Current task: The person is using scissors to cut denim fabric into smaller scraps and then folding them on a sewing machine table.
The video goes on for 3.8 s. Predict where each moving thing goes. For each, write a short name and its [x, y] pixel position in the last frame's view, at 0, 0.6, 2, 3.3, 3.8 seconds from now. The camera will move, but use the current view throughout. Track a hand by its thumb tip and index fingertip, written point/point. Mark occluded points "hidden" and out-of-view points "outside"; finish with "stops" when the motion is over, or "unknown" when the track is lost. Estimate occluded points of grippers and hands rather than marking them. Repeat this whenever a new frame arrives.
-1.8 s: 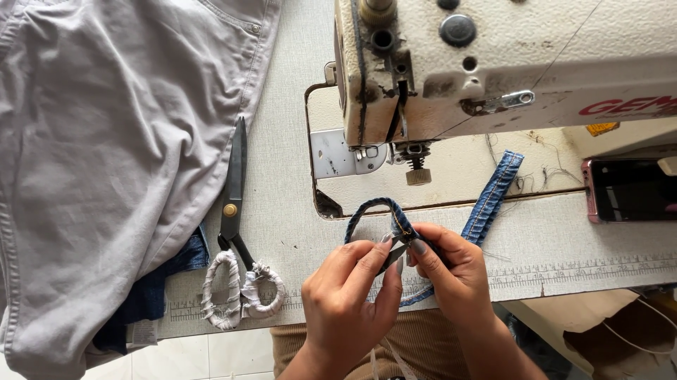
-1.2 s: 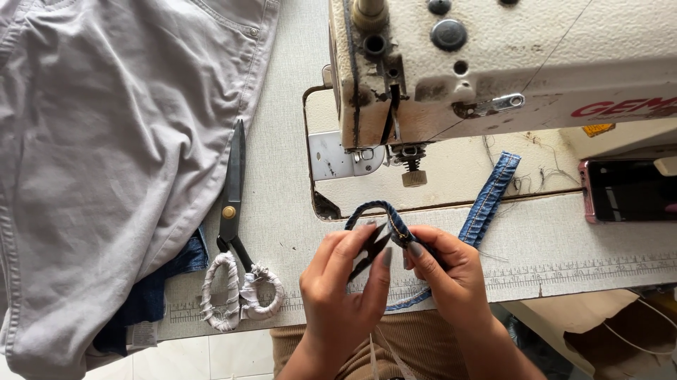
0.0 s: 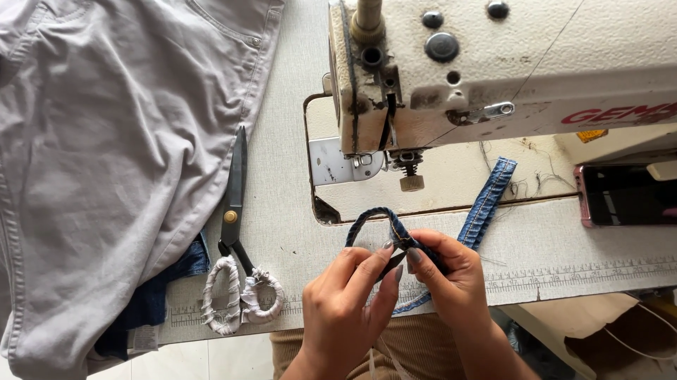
small black thread snips: [389, 261] [388, 255] [368, 271] [395, 316] [396, 316]
denim hem strip with orange stitching: [399, 230] [403, 231] [415, 260] [403, 279] [405, 279]
left hand: [394, 266]/[388, 251] [395, 258]/[389, 245] [376, 275]/[387, 256] [400, 328]/[388, 311] [399, 323]/[393, 309]
right hand: [414, 254]/[406, 237] [411, 256]/[406, 240] [414, 262]/[414, 236] [418, 307]/[405, 289] [420, 308]/[404, 292]

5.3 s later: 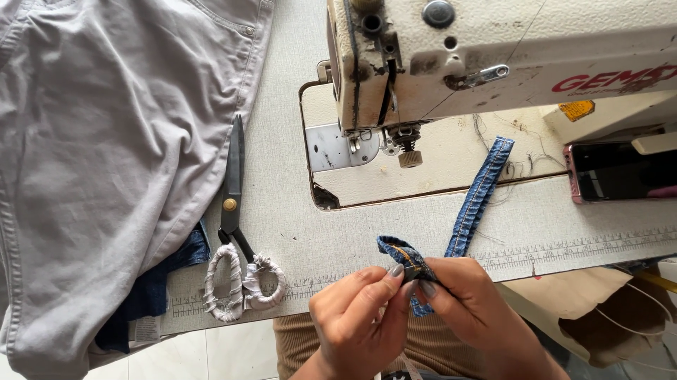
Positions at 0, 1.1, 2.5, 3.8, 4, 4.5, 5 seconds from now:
small black thread snips: [404, 279] [401, 282] [401, 280] [399, 280] [384, 276] [400, 278] [404, 278]
denim hem strip with orange stitching: [408, 259] [410, 253] [414, 251] [411, 249] [408, 260] [418, 248] [417, 258]
left hand: [408, 284]/[400, 284] [409, 285]/[397, 273] [409, 281]/[398, 266] [406, 282]/[396, 264] [400, 277]/[391, 253] [407, 281]/[400, 257] [407, 285]/[402, 266]
right hand: [421, 284]/[425, 303] [420, 274]/[412, 280] [421, 270]/[404, 257] [422, 269]/[405, 249] [419, 272]/[398, 259] [431, 265]/[408, 248] [429, 273]/[402, 270]

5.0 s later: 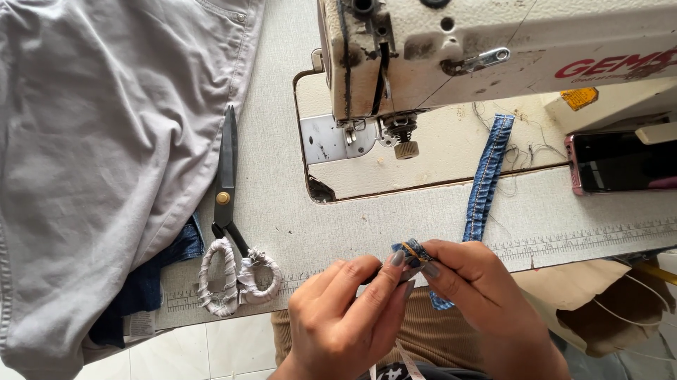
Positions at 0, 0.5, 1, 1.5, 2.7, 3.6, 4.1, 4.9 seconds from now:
small black thread snips: [400, 274] [389, 273] [388, 278] [406, 273] [375, 237] [374, 260] [403, 269] [379, 265]
denim hem strip with orange stitching: [414, 253] [403, 257] [407, 257] [422, 240] [399, 265] [415, 247] [416, 244] [412, 260]
left hand: [403, 282]/[398, 263] [392, 264]/[388, 270] [387, 257]/[393, 252] [405, 281]/[403, 252] [381, 248]/[382, 239] [396, 271]/[370, 223] [408, 275]/[401, 250] [393, 257]/[392, 253]
right hand: [426, 268]/[399, 265] [414, 274]/[393, 272] [413, 269]/[397, 273] [430, 255]/[413, 249] [412, 275]/[393, 269] [423, 259]/[404, 252] [424, 262]/[408, 248] [416, 272]/[401, 271]

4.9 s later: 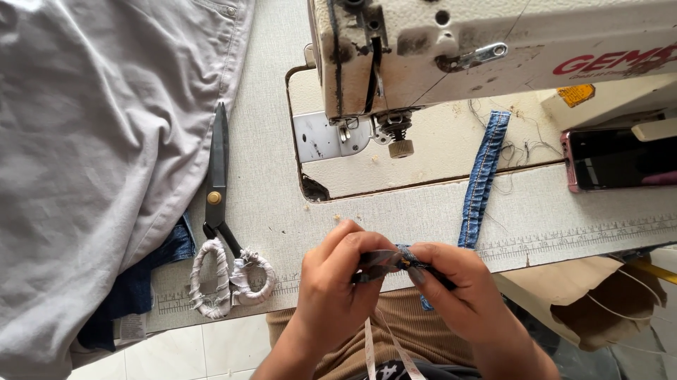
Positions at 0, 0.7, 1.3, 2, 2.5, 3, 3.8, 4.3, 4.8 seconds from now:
small black thread snips: [374, 265] [400, 270] [403, 268] [408, 266] [392, 278] [360, 256] [397, 274] [400, 268] [409, 260]
denim hem strip with orange stitching: [408, 259] [414, 244] [412, 245] [419, 243] [407, 246] [414, 252] [418, 241] [415, 241] [420, 237]
left hand: [389, 256]/[388, 252] [403, 280]/[399, 255] [403, 273]/[400, 253] [410, 266]/[403, 251] [387, 266]/[400, 247] [388, 264]/[371, 228] [404, 283]/[396, 247] [408, 271]/[398, 246] [413, 260]/[403, 240]
right hand: [413, 271]/[397, 270] [423, 261]/[406, 246] [420, 264]/[410, 260] [427, 264]/[420, 259] [417, 270]/[399, 258] [421, 265]/[403, 263] [424, 256]/[418, 259] [421, 260]/[414, 249] [422, 258]/[420, 253]

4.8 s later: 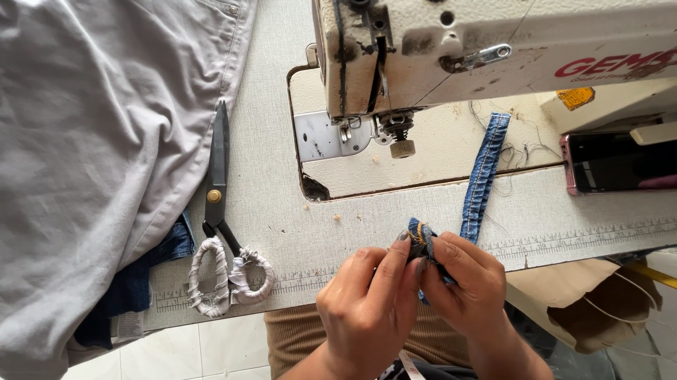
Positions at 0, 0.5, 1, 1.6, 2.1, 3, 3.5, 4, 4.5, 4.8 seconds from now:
small black thread snips: [410, 260] [401, 243] [398, 256] [363, 267] [381, 276] [393, 266] [387, 267] [356, 277] [370, 279] [314, 220]
denim hem strip with orange stitching: [421, 237] [409, 228] [407, 238] [399, 256] [409, 247] [405, 244] [402, 246] [392, 243] [392, 246] [399, 256]
left hand: [415, 260]/[405, 240] [401, 249]/[395, 245] [397, 259]/[394, 261] [364, 253]/[375, 238] [391, 279]/[382, 248] [394, 272]/[389, 256] [389, 268]/[383, 266] [380, 267]/[370, 270] [381, 264]/[387, 249] [330, 214]/[326, 222]
right hand: [423, 258]/[421, 253] [414, 249]/[408, 240] [411, 261]/[410, 262] [409, 269]/[393, 267] [415, 261]/[399, 255] [412, 266]/[403, 259] [410, 269]/[404, 266] [393, 264]/[386, 266] [396, 267]/[386, 267] [407, 269]/[388, 271]

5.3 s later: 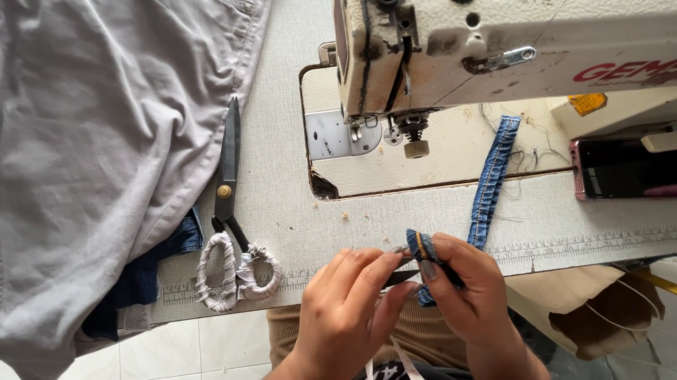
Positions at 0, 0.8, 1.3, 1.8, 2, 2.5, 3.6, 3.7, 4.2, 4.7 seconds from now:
small black thread snips: [398, 275] [401, 267] [348, 252] [382, 275] [331, 222] [407, 281] [408, 272] [408, 270] [403, 265] [407, 272]
denim hem strip with orange stitching: [421, 246] [418, 246] [398, 252] [404, 254] [410, 253] [418, 252] [415, 248] [416, 246] [421, 242] [420, 248]
left hand: [409, 281]/[401, 255] [405, 270]/[399, 255] [369, 244]/[365, 232] [380, 247]/[384, 235] [360, 223]/[337, 214] [411, 288]/[402, 265] [410, 278]/[400, 256] [409, 278]/[402, 255] [405, 269]/[402, 255] [411, 279]/[405, 261]
right hand: [425, 264]/[411, 259] [417, 271]/[421, 263] [403, 273]/[392, 267] [410, 269]/[396, 266] [420, 268]/[399, 265] [430, 268]/[420, 266] [426, 265]/[413, 259] [425, 265]/[415, 261] [421, 265]/[415, 269] [429, 270]/[408, 254]

